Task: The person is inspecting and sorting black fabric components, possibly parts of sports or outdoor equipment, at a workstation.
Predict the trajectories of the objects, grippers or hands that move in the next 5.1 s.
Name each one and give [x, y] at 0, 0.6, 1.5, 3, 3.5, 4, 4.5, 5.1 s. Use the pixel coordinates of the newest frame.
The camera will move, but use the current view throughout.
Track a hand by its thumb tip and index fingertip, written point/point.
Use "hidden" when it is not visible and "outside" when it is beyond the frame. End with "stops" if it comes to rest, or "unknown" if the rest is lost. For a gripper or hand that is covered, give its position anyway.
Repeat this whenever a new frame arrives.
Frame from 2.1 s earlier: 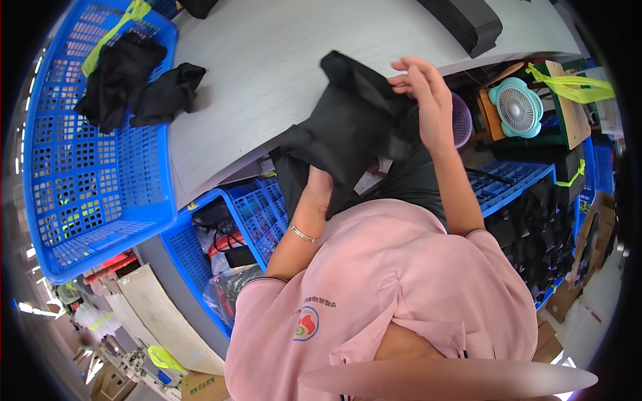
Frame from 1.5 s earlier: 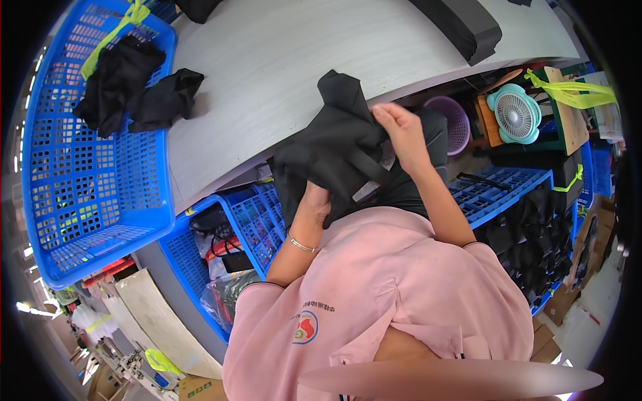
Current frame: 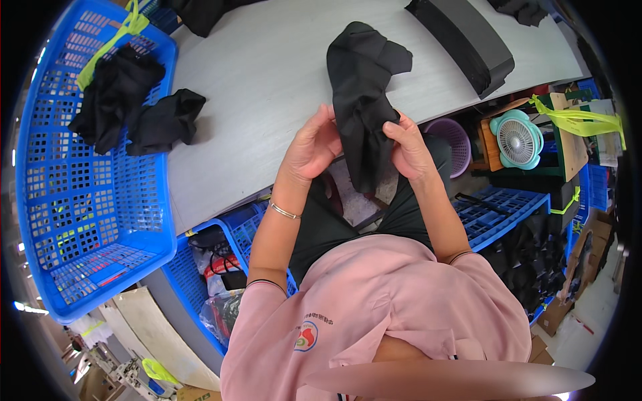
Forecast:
black fabric sleeve with strap loop: [363, 98] [342, 91] [322, 62] [322, 62] [359, 75] [413, 110] [418, 114] [404, 110]
flat black insert panel: hidden hidden [468, 27] [387, 164] [388, 164] [402, 187] hidden hidden
left hand: [321, 104]/[348, 101] [321, 113]/[315, 105] [318, 102]/[290, 84] [346, 143]/[336, 122] [361, 137]/[381, 119] [394, 190]/[383, 146] [393, 173]/[406, 142] [386, 183]/[386, 149]
right hand: [383, 122]/[376, 110] [365, 126]/[364, 113] [463, 48]/[479, 36] [410, 197]/[408, 173] [394, 156]/[393, 137] [419, 124]/[412, 111] [423, 135]/[413, 120] [414, 131]/[403, 121]

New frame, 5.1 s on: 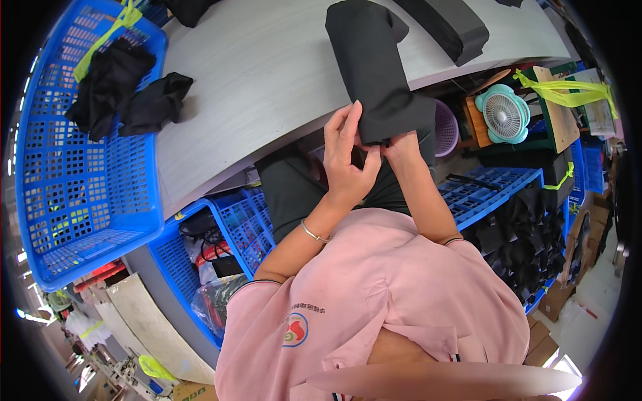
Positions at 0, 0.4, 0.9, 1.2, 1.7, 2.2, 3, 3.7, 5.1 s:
black fabric sleeve with strap loop: [375, 72] [352, 74] [349, 67] [353, 73] [352, 99] [376, 153] hidden hidden hidden
black fabric sleeve with strap loop: [156, 103] [156, 103] [156, 103] [156, 103] [156, 103] [156, 103] [156, 103] [158, 100] [397, 138]
left hand: [363, 142]/[358, 103] [321, 131]/[322, 113] [347, 134]/[348, 126] [348, 138]/[352, 135] [310, 140]/[318, 133] [332, 139]/[346, 137] [335, 152]/[335, 144] [180, 113]/[170, 113] [370, 143]/[345, 116]
right hand: [391, 96]/[380, 90] [354, 120]/[349, 105] [334, 131]/[333, 111] [331, 125]/[335, 111] [341, 161]/[344, 151] [409, 149]/[395, 140] [522, 265]/[534, 269] [500, 213]/[510, 209] [386, 93]/[371, 75]

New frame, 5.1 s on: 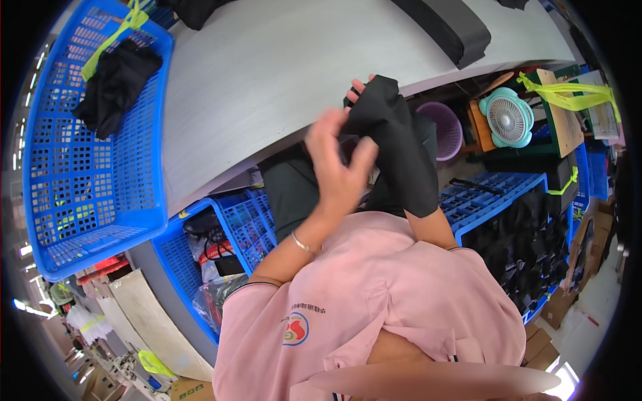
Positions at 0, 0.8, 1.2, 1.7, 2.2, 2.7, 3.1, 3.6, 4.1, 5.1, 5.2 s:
black fabric sleeve with strap loop: [396, 140] [395, 97] [352, 98] [359, 137] [374, 179] [306, 168] [312, 178] [342, 151] [320, 140] [324, 139] [324, 144]
left hand: [368, 146]/[344, 119] [401, 153]/[398, 134] [305, 74]/[313, 78] [339, 101]/[340, 106] [335, 130]/[352, 129] [320, 122]/[311, 106] [327, 127]/[313, 104] [315, 158]/[327, 142] [302, 152]/[316, 133] [322, 170]/[334, 151] [307, 172]/[321, 157]
right hand: [385, 96]/[371, 78] [369, 76]/[365, 69] [338, 138]/[330, 130] [367, 131]/[377, 107] [353, 122]/[346, 122] [344, 164]/[344, 164] [340, 145]/[343, 134] [382, 74]/[371, 74] [359, 115]/[363, 96] [372, 119]/[363, 108] [384, 114]/[373, 104]

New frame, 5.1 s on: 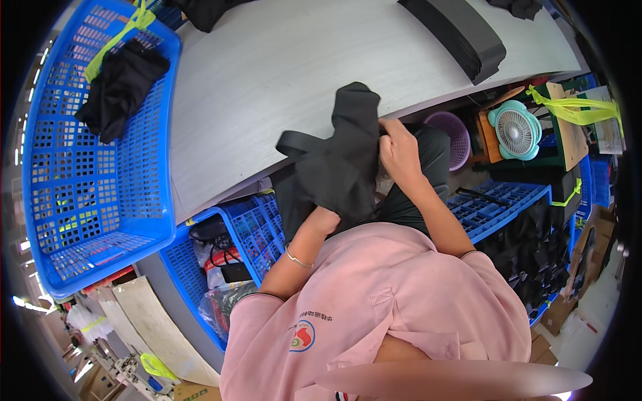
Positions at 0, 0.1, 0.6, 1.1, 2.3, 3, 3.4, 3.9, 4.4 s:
black fabric sleeve with strap loop: [339, 152] [339, 158] [314, 150] [326, 89] [332, 78] [318, 52] [315, 60] stops
flat black insert panel: hidden hidden hidden hidden hidden [459, 19] [459, 19] [422, 79] [397, 158]
left hand: [338, 185]/[349, 165] [321, 186]/[335, 170] [295, 171]/[304, 157] [290, 140]/[296, 136] [313, 103]/[310, 94] [293, 96]/[282, 81] [312, 105]/[275, 86] [368, 139]/[379, 130] [404, 160]/[420, 151]
right hand: [388, 134]/[379, 122] [399, 129]/[389, 118] [360, 141]/[361, 135] [392, 77]/[393, 70] [381, 96]/[387, 87] [373, 87]/[377, 78] [463, 38]/[470, 30] [429, 122]/[431, 113] [421, 199]/[420, 194]

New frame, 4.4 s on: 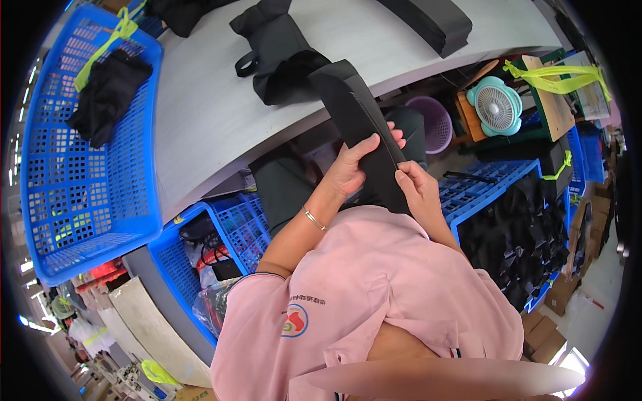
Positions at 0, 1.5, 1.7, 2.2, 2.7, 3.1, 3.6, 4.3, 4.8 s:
black fabric sleeve with strap loop: [281, 52] [353, 75] [360, 72] [352, 77] [345, 82] [343, 81] [323, 78] [325, 79] [335, 83]
flat black insert panel: [363, 130] [366, 152] hidden hidden hidden hidden hidden hidden hidden
left hand: [372, 132]/[390, 126] [346, 143]/[330, 102] [354, 136]/[339, 96] [355, 143]/[356, 99] [346, 139]/[337, 94] [346, 141]/[331, 96] [297, 140]/[292, 123] [346, 142]/[342, 132] [317, 155]/[317, 155]
right hand: [397, 173]/[395, 168] [367, 94]/[363, 86] [374, 93]/[369, 84] [378, 102]/[368, 94] [370, 106]/[361, 97] [364, 101]/[354, 95] [325, 127]/[319, 114] [320, 129]/[325, 122] [332, 135]/[335, 128]

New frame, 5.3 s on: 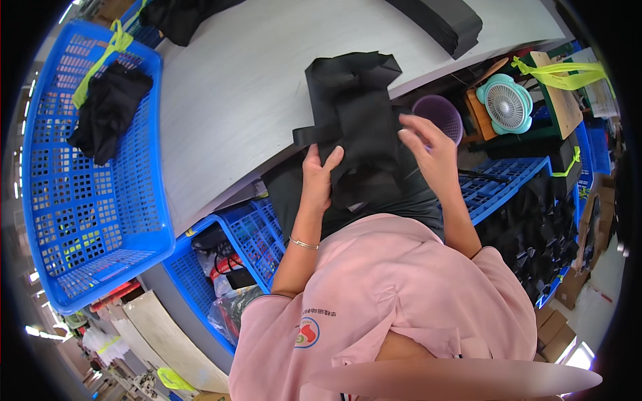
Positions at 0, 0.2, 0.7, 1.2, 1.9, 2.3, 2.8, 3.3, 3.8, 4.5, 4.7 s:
black fabric sleeve with strap loop: [356, 125] [364, 143] [347, 155] [351, 156] [359, 156] [334, 138] [431, 142] [520, 218] hidden hidden hidden
left hand: [344, 148]/[335, 134] [350, 164]/[345, 151] [315, 145]/[314, 133] [332, 153]/[328, 139] [350, 157]/[344, 142] [310, 139]/[300, 125] [414, 159]/[412, 151] [455, 237]/[469, 201] [430, 191]/[431, 176] [226, 139]/[222, 131] [177, 117]/[174, 111]
right hand: [402, 136]/[399, 132] [388, 141]/[381, 137] [375, 144]/[371, 150] [364, 146]/[362, 138] [375, 149]/[377, 143] [382, 182]/[383, 185] [464, 192]/[463, 176] [492, 250]/[499, 246] [489, 318]/[496, 324] [420, 78]/[423, 56] [359, 37]/[360, 11]

